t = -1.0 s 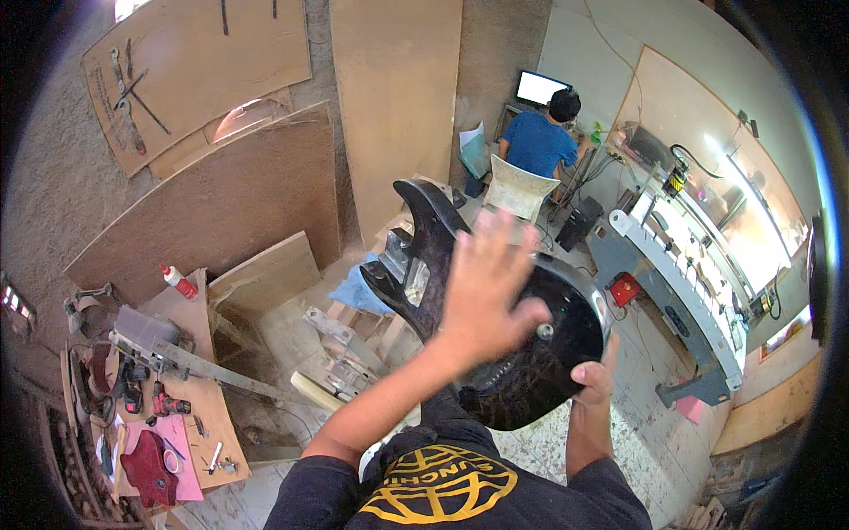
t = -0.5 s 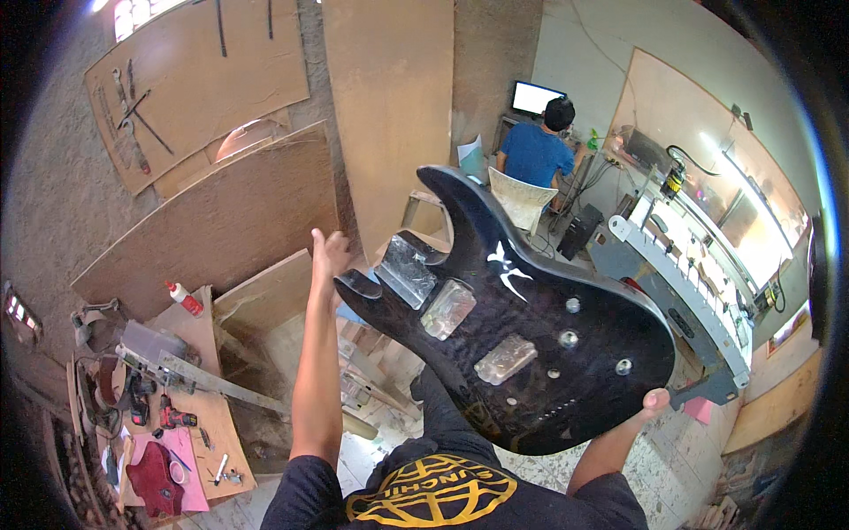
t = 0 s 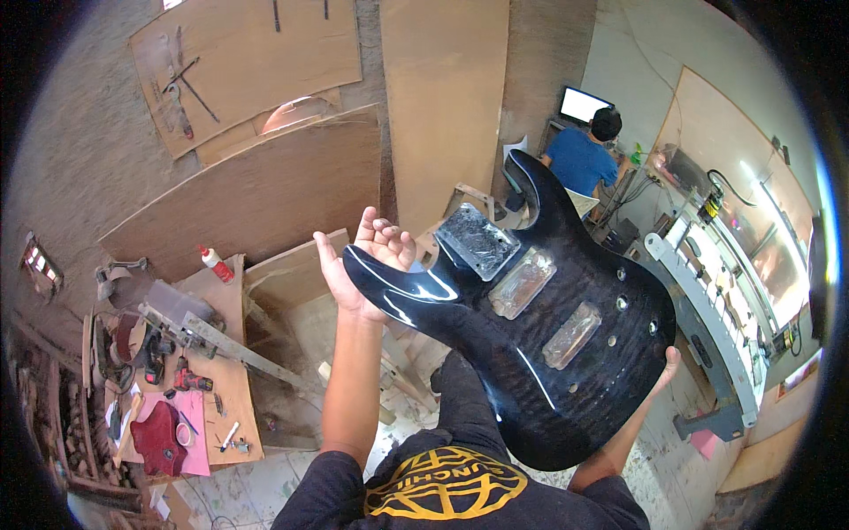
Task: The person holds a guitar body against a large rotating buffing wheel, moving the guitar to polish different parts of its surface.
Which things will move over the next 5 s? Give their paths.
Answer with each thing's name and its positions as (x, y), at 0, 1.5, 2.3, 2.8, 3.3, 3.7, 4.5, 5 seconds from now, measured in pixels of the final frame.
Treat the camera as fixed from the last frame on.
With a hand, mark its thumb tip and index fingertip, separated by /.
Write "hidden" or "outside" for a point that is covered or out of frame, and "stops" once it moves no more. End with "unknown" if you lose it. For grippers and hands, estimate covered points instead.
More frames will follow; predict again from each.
black electric guitar body: (541, 318) (548, 309) (459, 349) (376, 436) (396, 491) (415, 473) (409, 457) (409, 456)
left hand: (319, 233)/(371, 212) (333, 199)/(377, 203) (429, 402)/(413, 355) (367, 471)/(334, 434) (388, 511)/(361, 493) (401, 482)/(386, 473) (394, 465)/(386, 460) (393, 461)/(386, 458)
right hand: (671, 345)/(649, 313) (671, 401)/(674, 345) (627, 356)/(589, 317) (459, 391)/(415, 370) (429, 452)/(435, 461) (437, 440)/(448, 449) (424, 419)/(433, 426) (425, 417)/(441, 429)

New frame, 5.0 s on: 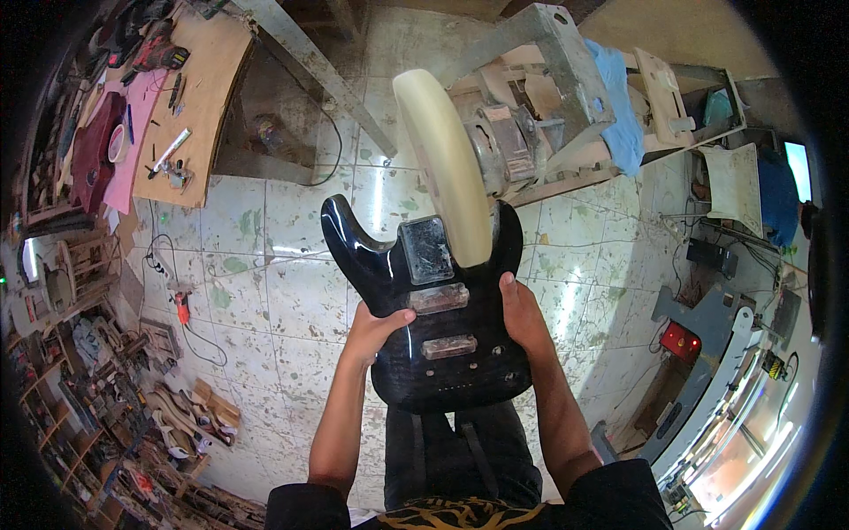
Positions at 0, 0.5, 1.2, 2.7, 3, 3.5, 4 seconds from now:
black electric guitar body: (439, 311) (440, 311) (421, 313) (400, 352) (374, 358) (371, 368) (374, 401)
right hand: (505, 273)/(502, 296) (506, 272)/(503, 295) (491, 283)/(484, 301) (467, 326)/(459, 341) (440, 327)/(440, 326) (439, 391)/(449, 353) (393, 363)/(396, 337)

